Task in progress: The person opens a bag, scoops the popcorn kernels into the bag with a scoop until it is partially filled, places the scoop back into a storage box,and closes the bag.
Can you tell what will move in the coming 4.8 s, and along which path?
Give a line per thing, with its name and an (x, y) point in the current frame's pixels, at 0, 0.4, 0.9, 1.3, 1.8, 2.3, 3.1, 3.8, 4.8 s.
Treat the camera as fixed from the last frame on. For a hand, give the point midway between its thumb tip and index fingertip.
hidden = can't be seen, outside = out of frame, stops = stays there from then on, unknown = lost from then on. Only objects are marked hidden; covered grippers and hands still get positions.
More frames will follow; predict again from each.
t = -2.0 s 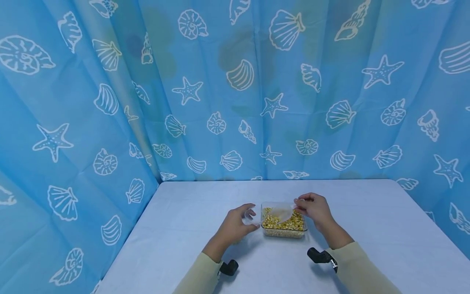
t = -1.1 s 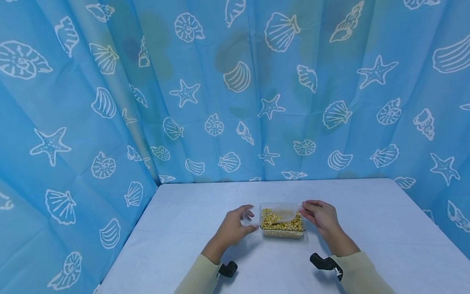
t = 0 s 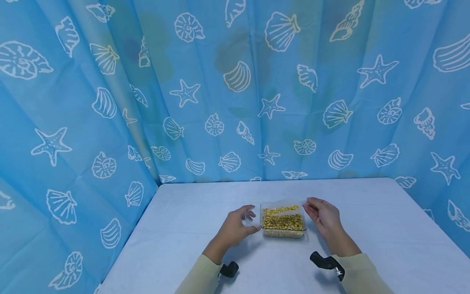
translucent plastic scoop: (284, 208) (279, 209) (277, 209) (276, 209) (276, 209) (275, 209) (276, 208) (283, 206) (306, 209)
right hand: (310, 195) (305, 194) (300, 193) (299, 192) (299, 192) (297, 192) (297, 192) (308, 186) (327, 184)

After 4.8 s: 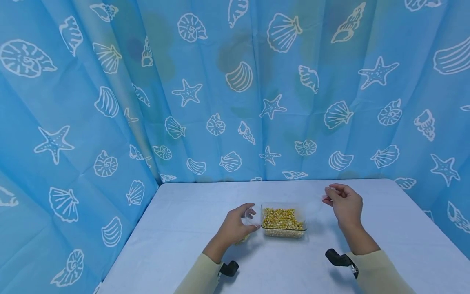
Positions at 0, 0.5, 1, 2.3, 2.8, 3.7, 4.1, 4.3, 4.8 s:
translucent plastic scoop: (306, 209) (303, 213) (298, 215) (289, 217) (288, 212) (283, 209) (280, 207) stops
right hand: (328, 184) (320, 187) (318, 194) (314, 208) (316, 200) (310, 194) (305, 191) stops

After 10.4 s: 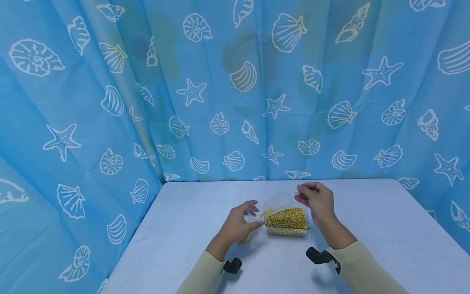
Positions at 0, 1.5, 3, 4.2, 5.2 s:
translucent plastic scoop: (278, 203) (293, 200) (284, 211) (286, 210) (286, 200)
right hand: (300, 183) (313, 177) (296, 190) (306, 193) (309, 185)

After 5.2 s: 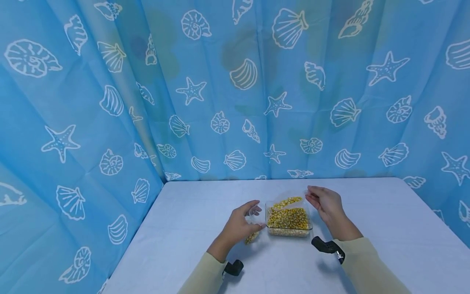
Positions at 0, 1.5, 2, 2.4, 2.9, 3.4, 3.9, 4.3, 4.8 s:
translucent plastic scoop: (288, 200) (281, 200) (280, 201) stops
right hand: (311, 185) (301, 178) stops

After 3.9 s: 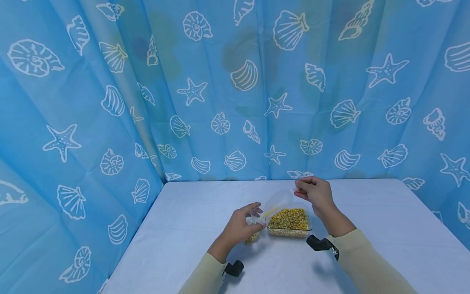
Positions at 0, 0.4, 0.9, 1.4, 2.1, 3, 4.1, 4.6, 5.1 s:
translucent plastic scoop: (278, 203) (279, 202) (278, 202) (279, 200) (295, 197) (307, 208) (300, 215) (298, 217) (296, 217)
right hand: (298, 179) (298, 179) (298, 178) (297, 177) (314, 173) (316, 178) (315, 191) (317, 199) (317, 205)

